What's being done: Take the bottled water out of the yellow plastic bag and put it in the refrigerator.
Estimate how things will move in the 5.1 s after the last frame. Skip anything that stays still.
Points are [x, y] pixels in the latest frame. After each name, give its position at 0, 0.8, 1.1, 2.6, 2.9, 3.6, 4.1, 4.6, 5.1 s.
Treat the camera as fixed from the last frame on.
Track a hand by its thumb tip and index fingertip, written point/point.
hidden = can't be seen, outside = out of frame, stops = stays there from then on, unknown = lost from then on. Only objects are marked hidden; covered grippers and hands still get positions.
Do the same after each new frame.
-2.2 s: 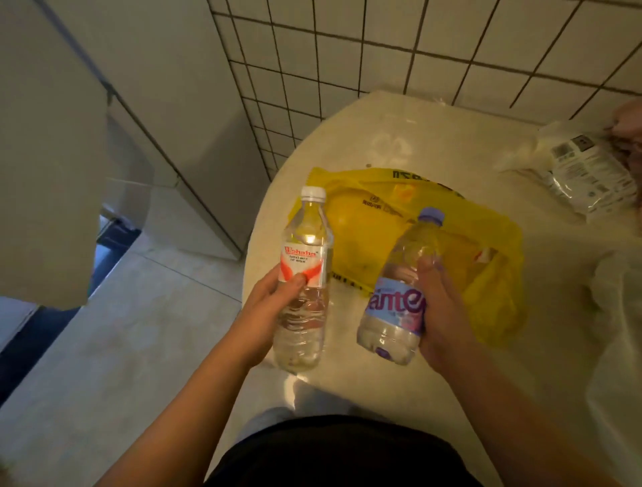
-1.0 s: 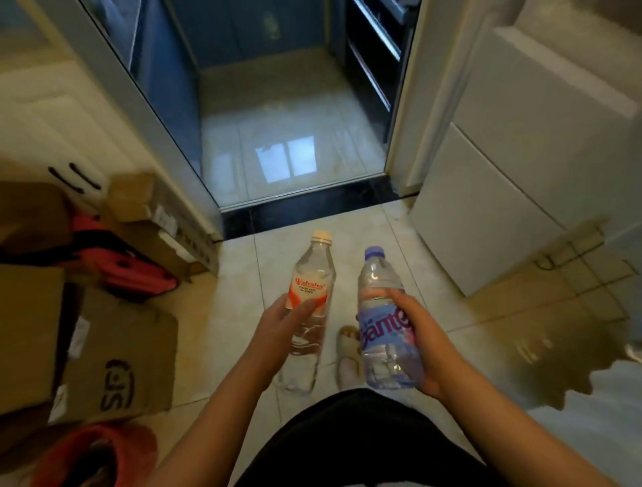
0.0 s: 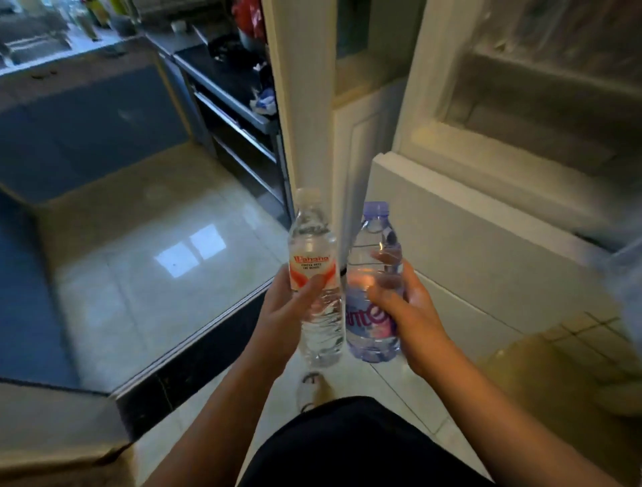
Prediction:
clear water bottle with red-white label: [316, 281] [543, 71] [639, 4] [638, 10] [638, 8] [638, 8] [638, 8] [638, 8] hidden
water bottle with purple cap and label: [374, 284] [611, 74] outside outside outside outside outside outside hidden
left hand: [324, 277]/[320, 266] [564, 45]/[563, 27] outside [596, 58]/[601, 30] [582, 68]/[589, 44] [495, 143]/[487, 108] [416, 276]/[421, 234] [414, 479]/[429, 414] outside
right hand: [362, 289]/[369, 259] [586, 59]/outside outside outside [634, 87]/outside [533, 161]/[576, 116] [460, 306]/[492, 270] outside/[459, 466] outside

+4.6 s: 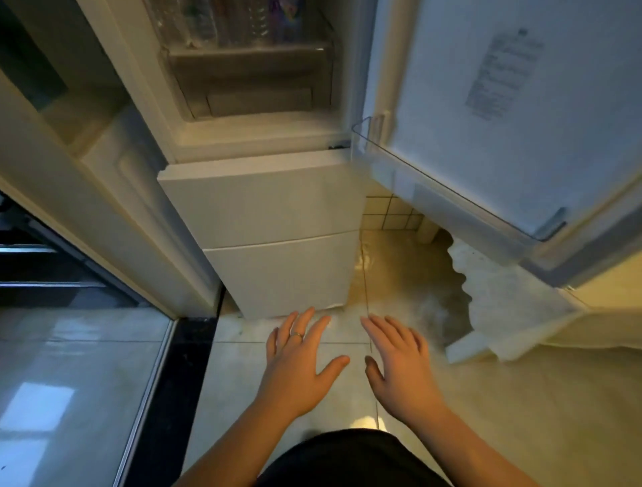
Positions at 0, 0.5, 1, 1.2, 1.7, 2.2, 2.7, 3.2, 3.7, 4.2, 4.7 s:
clear water bottle with red-white label: hidden hidden hidden hidden hidden hidden hidden [563, 186] [563, 186] [577, 181] [578, 191]
left hand: [345, 351]/[328, 309] [572, 451]/[527, 393] outside outside outside outside [628, 178]/[618, 158] [601, 159]/[592, 157] [595, 155]/[589, 158] [617, 179]/[602, 161] [606, 185]/[604, 169]
right hand: [368, 361]/[363, 320] [601, 460]/[583, 406] outside outside outside outside outside outside outside outside outside

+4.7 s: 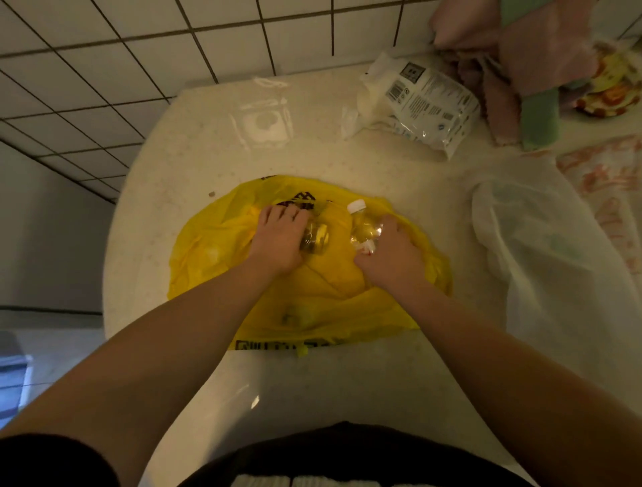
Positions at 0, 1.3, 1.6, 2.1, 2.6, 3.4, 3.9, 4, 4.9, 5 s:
clear water bottle with red-white label: [301, 234] [185, 436] outside outside outside outside outside outside hidden hidden
clear water bottle with red-white label: [369, 241] [318, 419] outside outside outside outside outside outside hidden hidden
left hand: [298, 247]/[306, 214] outside/[187, 449] outside outside outside outside outside outside unknown
right hand: [358, 254]/[380, 225] [340, 377]/[330, 349] outside outside outside outside outside outside unknown

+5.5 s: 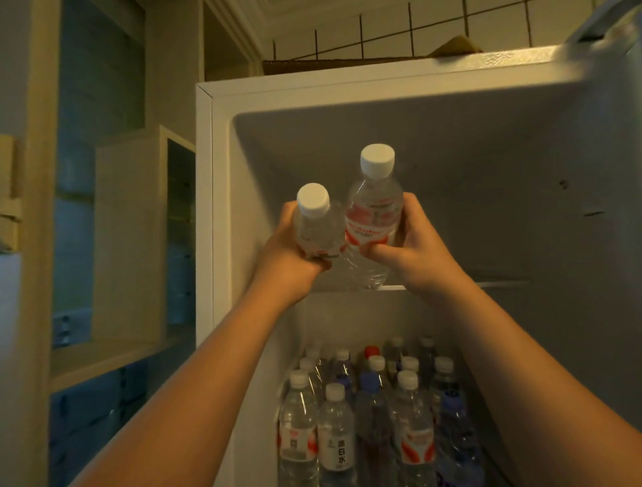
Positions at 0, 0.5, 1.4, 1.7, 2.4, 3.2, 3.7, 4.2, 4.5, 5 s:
clear water bottle with red-white label: [320, 229] [336, 268] [323, 269] [323, 269] [310, 270] [300, 270] [300, 270] [300, 270] [300, 270] hidden
clear water bottle with red-white label: [372, 221] [382, 266] [363, 268] [364, 268] [333, 268] [334, 270] [334, 270] [334, 270] [334, 270] hidden
left hand: [334, 259]/[316, 210] [340, 298]/[329, 243] [342, 285]/[324, 248] [328, 272]/[327, 255] [302, 269]/[301, 260] [329, 292]/[317, 270] [362, 385]/[343, 332] outside outside outside
right hand: [362, 248]/[375, 206] [370, 291]/[369, 247] [352, 299]/[363, 235] [354, 279]/[352, 237] [328, 270]/[341, 265] [364, 279]/[367, 261] [389, 372]/[398, 319] outside outside outside

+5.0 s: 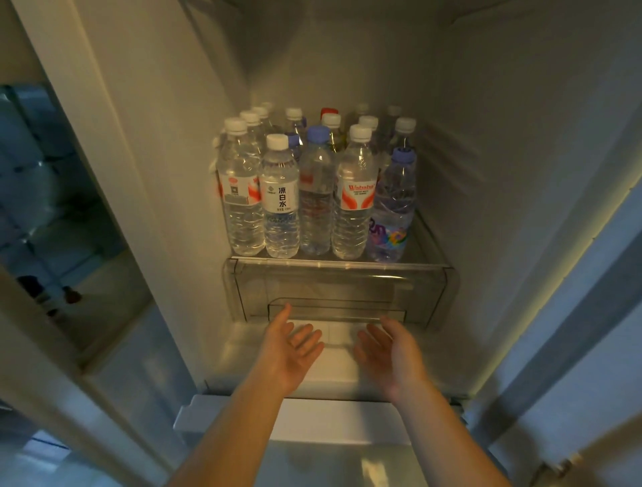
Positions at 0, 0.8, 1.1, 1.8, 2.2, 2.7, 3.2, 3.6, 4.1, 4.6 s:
clear plastic refrigerator drawer: [338, 296] [340, 320] [341, 337] [335, 369] [346, 390] stops
left hand: [295, 306]/[296, 323] [283, 318]/[296, 327] [276, 339]/[290, 346] [263, 376]/[281, 383] [268, 407]/[273, 403] outside unknown
right hand: [373, 319]/[368, 324] [390, 329]/[381, 337] [394, 344]/[381, 353] [401, 383]/[385, 390] [384, 414]/[372, 411] outside outside unknown

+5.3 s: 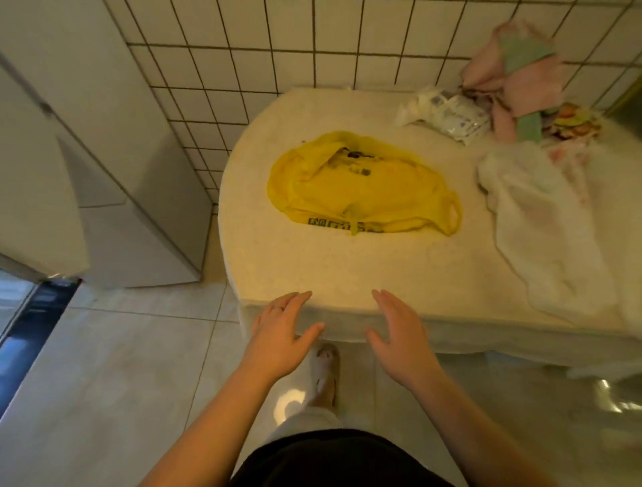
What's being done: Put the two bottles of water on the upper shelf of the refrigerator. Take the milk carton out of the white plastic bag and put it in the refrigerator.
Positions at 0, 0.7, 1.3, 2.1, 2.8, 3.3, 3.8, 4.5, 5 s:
yellow plastic bag: [361, 188] [361, 188] [358, 190] [336, 122] [335, 116] stops
white plastic bag with red print: [552, 226] [552, 226] [552, 226] [552, 226] [552, 226] [552, 226] [552, 226] [570, 224] [563, 222]
left hand: [322, 322]/[310, 291] [314, 209]/[302, 216] [304, 190]/[300, 195] [291, 125]/[288, 134] [337, 166]/[331, 163] [398, 217]/[393, 203] [539, 250]/[518, 232] [596, 202]/[521, 224] [558, 209]/[545, 217]
right hand: [365, 326]/[373, 289] [397, 226]/[399, 230] [411, 182]/[404, 197] [369, 110]/[370, 128] [378, 172]/[382, 164] [439, 231]/[438, 216] [588, 253]/[580, 232] outside outside

